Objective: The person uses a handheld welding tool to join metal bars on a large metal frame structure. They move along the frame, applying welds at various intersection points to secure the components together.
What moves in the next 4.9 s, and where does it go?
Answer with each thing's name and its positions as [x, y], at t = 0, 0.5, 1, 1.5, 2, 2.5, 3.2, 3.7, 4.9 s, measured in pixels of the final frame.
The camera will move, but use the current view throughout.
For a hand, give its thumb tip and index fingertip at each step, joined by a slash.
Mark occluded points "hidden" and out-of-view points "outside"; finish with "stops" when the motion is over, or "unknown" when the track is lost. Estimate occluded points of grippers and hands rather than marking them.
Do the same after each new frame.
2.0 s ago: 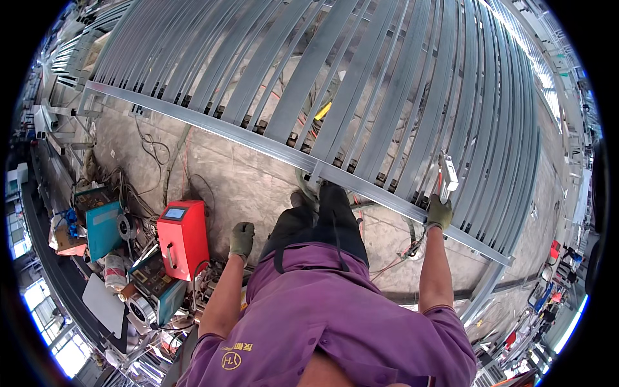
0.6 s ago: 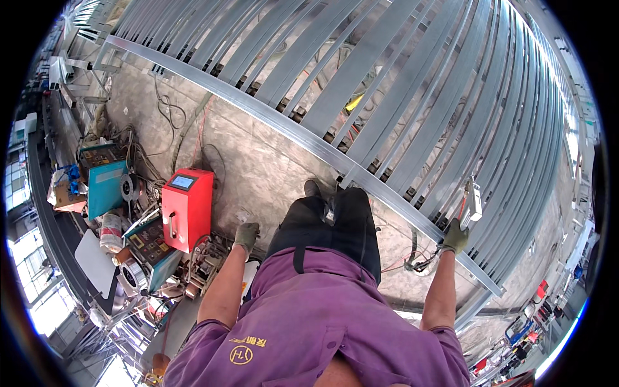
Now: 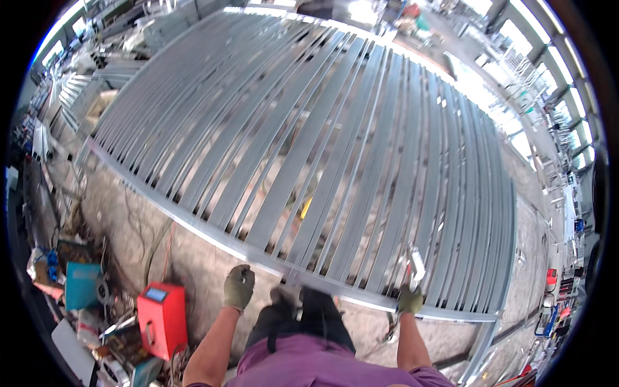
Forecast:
silver handheld laser welding gun: [416, 268] [405, 273] [408, 276] [414, 232] [401, 228] [389, 234] [366, 250] [338, 255] [330, 259]
left hand: [251, 271]/[249, 268] [310, 244]/[290, 220] [315, 248]/[288, 224] [307, 235]/[292, 236] [312, 237]/[295, 237] [314, 237]/[296, 236] [315, 223]/[306, 200] [308, 238]/[304, 205] [309, 236]/[303, 206]
right hand: [406, 284]/[412, 286] [396, 289]/[403, 293] [397, 295]/[401, 297] [408, 263]/[410, 261] [397, 254]/[399, 250] [388, 254]/[386, 244] [374, 265]/[368, 261] [342, 269]/[333, 261] [334, 272]/[327, 267]

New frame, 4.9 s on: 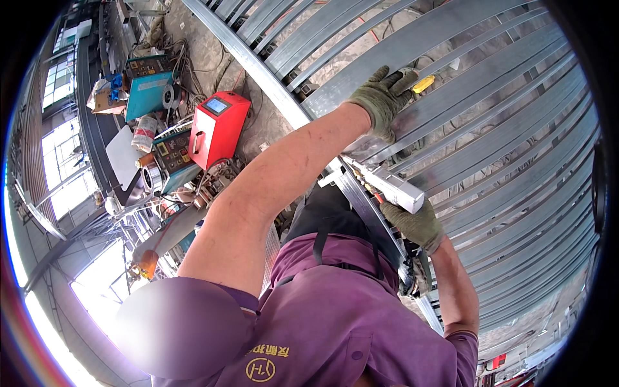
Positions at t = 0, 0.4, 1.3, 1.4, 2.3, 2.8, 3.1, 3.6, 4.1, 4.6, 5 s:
silver handheld laser welding gun: [393, 188] [392, 188] [394, 193] [394, 193] [394, 197] [396, 200] [397, 202] [398, 205] [400, 208] [402, 210] [403, 212]
right hand: [383, 207]/[384, 191] [382, 210]/[384, 192] [383, 213]/[387, 196] [384, 214]/[387, 197] [385, 219]/[388, 204] [386, 222]/[389, 208] [386, 223]/[388, 209] [387, 225]/[390, 210] [389, 228]/[392, 213] [391, 229]/[393, 217] [392, 230]/[394, 218]

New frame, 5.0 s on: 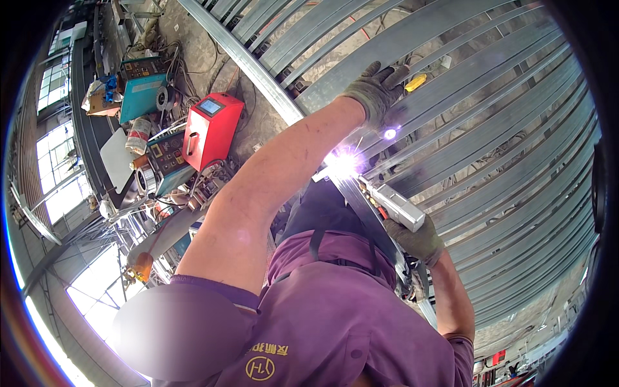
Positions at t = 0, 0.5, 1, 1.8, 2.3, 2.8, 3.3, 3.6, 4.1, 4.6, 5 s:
silver handheld laser welding gun: [398, 206] [399, 208] [400, 210] [395, 198] [386, 189] [385, 191] [382, 193] [383, 193] [384, 194] stops
right hand: [387, 224]/[388, 213] [388, 228]/[390, 215] [389, 229]/[391, 216] [381, 219]/[384, 202] [375, 210]/[378, 196] [374, 211]/[378, 199] [372, 213]/[377, 198] [372, 213]/[378, 198] [373, 214]/[379, 201] [375, 217]/[380, 203] [375, 220]/[380, 205]

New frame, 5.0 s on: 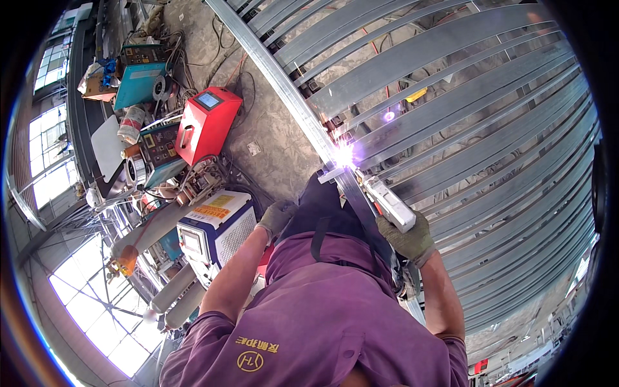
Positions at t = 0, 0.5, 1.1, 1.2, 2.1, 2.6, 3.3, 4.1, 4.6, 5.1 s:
silver handheld laser welding gun: [390, 204] [391, 206] [393, 209] [393, 210] [394, 215] [395, 218] [396, 224] [391, 224] [393, 220] [401, 228]
left hand: [295, 208]/[294, 206] [295, 208]/[294, 207] [295, 209]/[294, 207] [295, 209]/[294, 207] [296, 206]/[295, 204] [297, 205]/[295, 203] [297, 205]/[296, 203] [294, 198]/[293, 196] [292, 195]/[292, 198] [295, 184]/[294, 184]
right hand: [378, 225]/[382, 210] [380, 225]/[383, 213] [381, 230]/[385, 215] [381, 230]/[386, 215] [383, 233]/[388, 218] [384, 236]/[390, 220] [385, 241]/[391, 228] [380, 241]/[385, 227] [380, 237]/[383, 224] [387, 244]/[394, 229]

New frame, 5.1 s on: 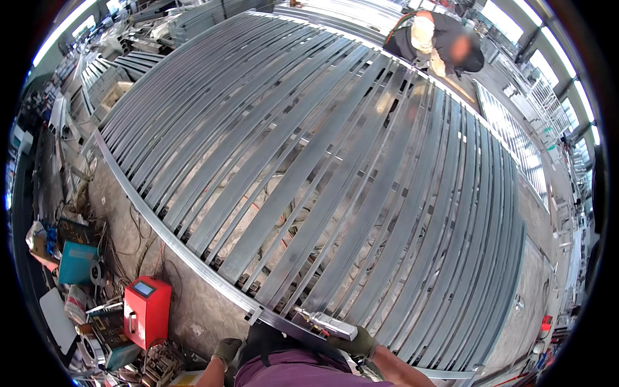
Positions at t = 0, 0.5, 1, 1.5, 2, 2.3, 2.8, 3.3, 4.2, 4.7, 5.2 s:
silver handheld laser welding gun: [332, 326] [328, 316] [337, 299] [323, 314] [321, 314] [320, 312] [320, 311] [320, 309] [321, 310] [319, 310] [315, 307]
left hand: [239, 340]/[239, 341] [272, 338]/[273, 333] [358, 373]/[361, 372] [356, 375]/[354, 386] [353, 366]/[352, 377] [352, 363]/[352, 375] [354, 361]/[353, 373] [358, 358]/[355, 373] [361, 363]/[361, 372] stops
right hand: [329, 342]/[329, 331] [317, 333]/[316, 320] [329, 313]/[325, 306] [327, 316]/[321, 328] [324, 313]/[318, 324] [323, 310]/[317, 320] [322, 309]/[317, 318] [321, 309]/[317, 317] [321, 311]/[316, 317] [319, 314]/[315, 319] [310, 314]/[307, 313]

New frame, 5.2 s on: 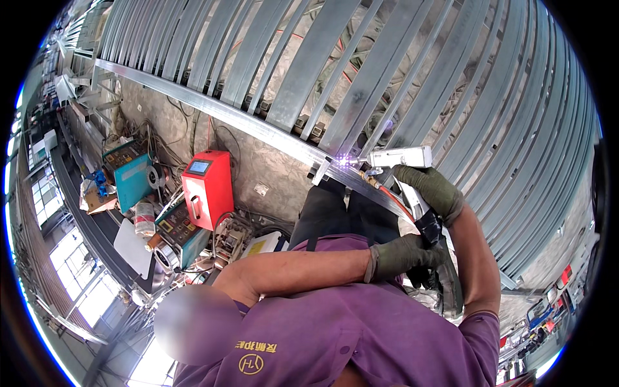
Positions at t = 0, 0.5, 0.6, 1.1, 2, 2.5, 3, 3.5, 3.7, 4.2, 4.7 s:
silver handheld laser welding gun: [399, 161] [398, 161] [399, 162] [404, 169] [396, 171] [395, 170] [394, 172] [391, 174] [396, 175] [402, 133] [331, 101]
left hand: [444, 258]/[444, 262] [445, 258]/[442, 267] [445, 259]/[441, 268] [442, 269]/[439, 274] [442, 264]/[440, 269] [442, 264]/[438, 272] [436, 260]/[435, 266] [440, 262]/[442, 269] [442, 265]/[441, 273] [438, 247]/[439, 222] [373, 229]/[372, 230]
right hand: [394, 170]/[388, 167] [391, 175]/[384, 167] [391, 176]/[384, 167] [393, 188]/[390, 166] [389, 190]/[387, 171] [388, 188]/[384, 168] [386, 191]/[381, 172] [384, 192]/[387, 176] [389, 193]/[393, 180] [395, 161]/[392, 149] [318, 129]/[331, 108]

